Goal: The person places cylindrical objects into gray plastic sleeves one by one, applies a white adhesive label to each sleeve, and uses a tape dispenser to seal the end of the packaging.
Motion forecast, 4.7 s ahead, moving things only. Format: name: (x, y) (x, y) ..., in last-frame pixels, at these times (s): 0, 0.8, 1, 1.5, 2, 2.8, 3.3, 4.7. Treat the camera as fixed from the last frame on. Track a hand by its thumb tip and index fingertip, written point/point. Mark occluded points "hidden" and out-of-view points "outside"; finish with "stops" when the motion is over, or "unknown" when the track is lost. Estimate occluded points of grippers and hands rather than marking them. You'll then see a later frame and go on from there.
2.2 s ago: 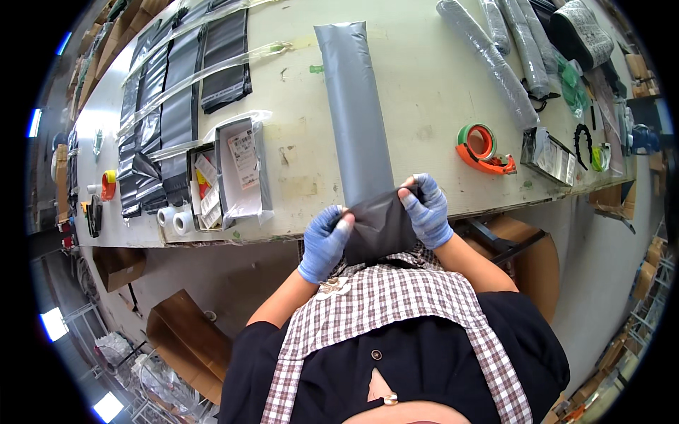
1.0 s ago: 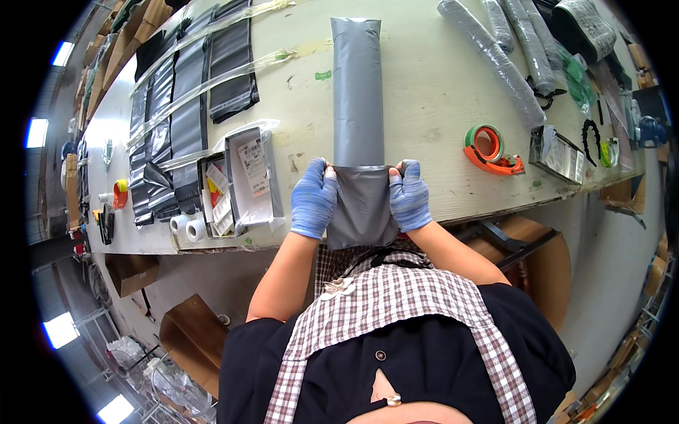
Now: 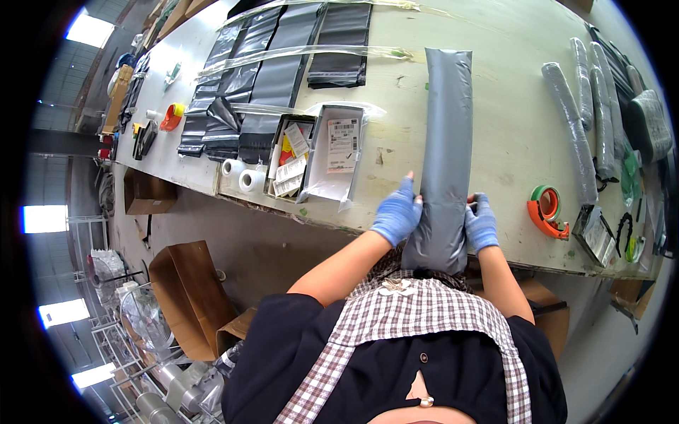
gray plastic sleeve: (446, 164) (467, 163) (465, 160) (465, 160) (465, 160) (465, 160) (465, 160) (458, 188)
white shipping label: (342, 145) (342, 133) (338, 149) (474, 183) (487, 184) (454, 204) (529, 149) (456, 160)
left hand: (414, 189)/(411, 173) (341, 158)/(331, 159) (324, 155)/(319, 156) (439, 224)/(438, 199) (440, 218)/(438, 213) (447, 227)/(445, 223) (321, 254)/(315, 250) (431, 290)/(424, 243)
right hand: (466, 203)/(471, 199) (440, 220)/(453, 205) (440, 218)/(448, 201) (475, 192)/(475, 183) (486, 195)/(488, 188) (453, 228)/(451, 217) (541, 148)/(538, 147) (530, 226)/(542, 216)

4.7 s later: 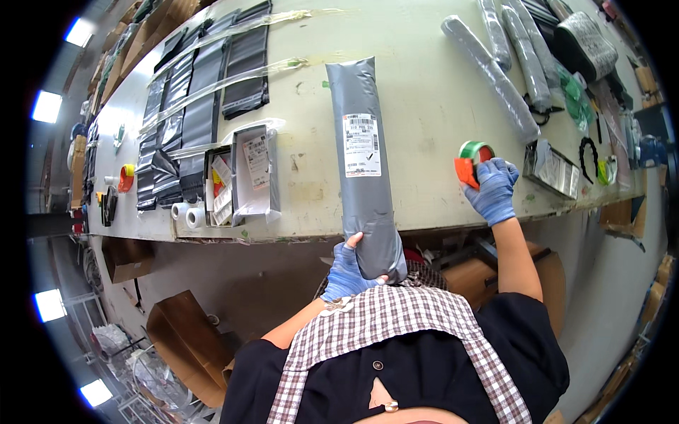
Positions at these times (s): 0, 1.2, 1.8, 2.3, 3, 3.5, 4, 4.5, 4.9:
gray plastic sleeve: (364, 170) (387, 187) (389, 186) (408, 169) (390, 184) (381, 184) (375, 178) (183, 38) hidden
white shipping label: (361, 145) (393, 158) (384, 154) (407, 145) (382, 157) (376, 162) (361, 171) hidden hidden
orange tape dispenser with green tape: (476, 165) (432, 249) (430, 241) (411, 259) (517, 180) (492, 140) stops
left hand: (385, 277)/(361, 233) (344, 245)/(344, 246) (361, 267)/(370, 241) (427, 230)/(449, 210) (426, 234)/(444, 214) (424, 237)/(442, 213) (395, 200)/(398, 192) (143, 82)/(158, 71) (152, 171)/(153, 164)
right hand: (468, 183)/(478, 169) (456, 241)/(447, 236) (440, 231)/(419, 226) (406, 255)/(410, 244) (488, 183)/(501, 172) (438, 248)/(456, 210) (443, 261)/(452, 240) (221, 70)/(229, 48) (183, 171)/(178, 166)

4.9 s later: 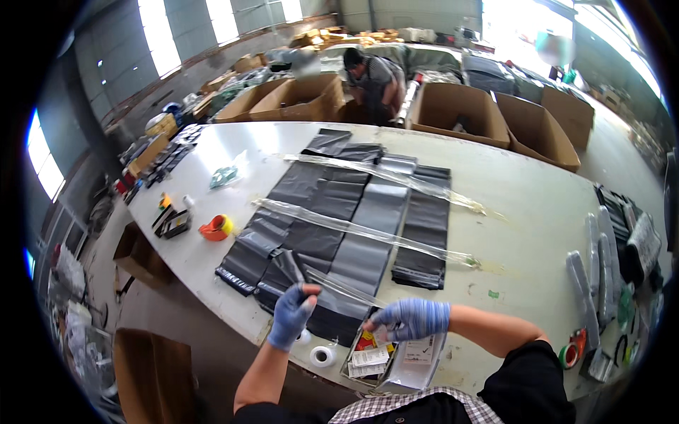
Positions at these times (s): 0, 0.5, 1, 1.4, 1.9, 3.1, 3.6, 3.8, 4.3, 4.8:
plastic-wrapped gray roll: (610, 246) (610, 246) (610, 246) (610, 246) (610, 246) (610, 246) (602, 243) (613, 244) (535, 288) (523, 291)
gray plastic sleeve: (369, 235) (369, 235) (369, 235) (369, 235) (369, 235) (369, 235) (369, 235) (369, 235) (359, 244) (357, 244)
left hand: (315, 297)/(316, 289) (416, 336)/(411, 342) (515, 393)/(512, 393) (501, 397)/(496, 394) (484, 389)/(478, 387) (471, 373)/(465, 382) (469, 379)/(464, 385) (478, 377)/(471, 383) (327, 311)/(329, 301) (325, 291)/(323, 287)
right hand: (384, 335)/(369, 322) (520, 355)/(512, 335) unknown

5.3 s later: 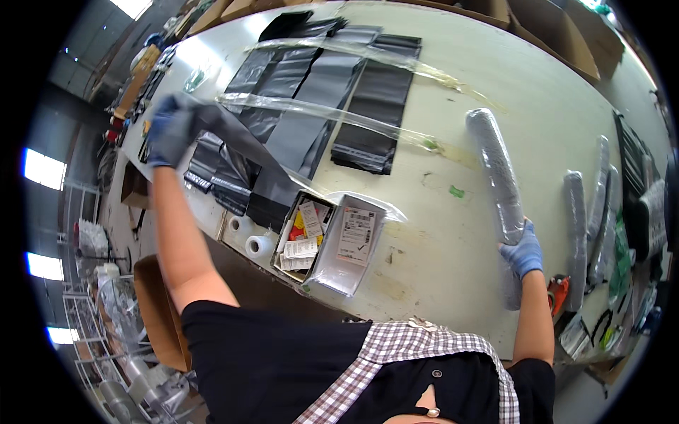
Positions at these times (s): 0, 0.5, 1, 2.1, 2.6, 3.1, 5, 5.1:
plastic-wrapped gray roll: (507, 204) (528, 301) (479, 324) (483, 288) (453, 262) (440, 282) (473, 299) (473, 299)
gray plastic sleeve: (255, 148) (450, 107) (472, 158) (478, 138) (472, 115) (467, 189) (484, 197) (484, 197)
left hand: (188, 103)/(191, 100) (523, 211)/(538, 187) (480, 242)/(481, 239) (471, 227)/(470, 217) (454, 201)/(454, 195) (432, 291)/(427, 270) (470, 286)/(475, 285) (470, 286)/(475, 285)
right hand: (501, 244)/(522, 218) (503, 367)/(527, 332) (462, 396)/(493, 366) (471, 351)/(505, 319) (502, 205)/(503, 208) (552, 323)/(555, 325) (480, 322)/(485, 321) (480, 320)/(485, 319)

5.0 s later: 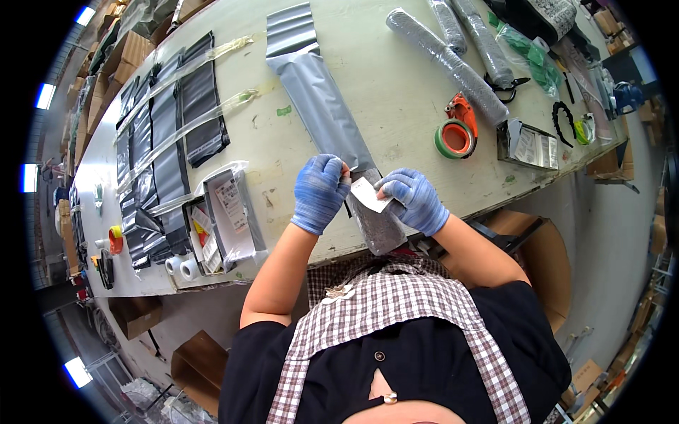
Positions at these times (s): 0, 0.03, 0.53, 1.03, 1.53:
gray plastic sleeve: (315, 98) (315, 97) (313, 96) (317, 104) (307, 116)
left hand: (343, 174)/(342, 169) (343, 174)/(343, 169) (345, 174)/(343, 171) (349, 208)/(340, 194) (351, 236)/(348, 227)
right hand: (386, 198)/(384, 193) (385, 196)/(384, 192) (363, 203)/(366, 174) (401, 254)/(404, 242) (321, 172)/(322, 161)

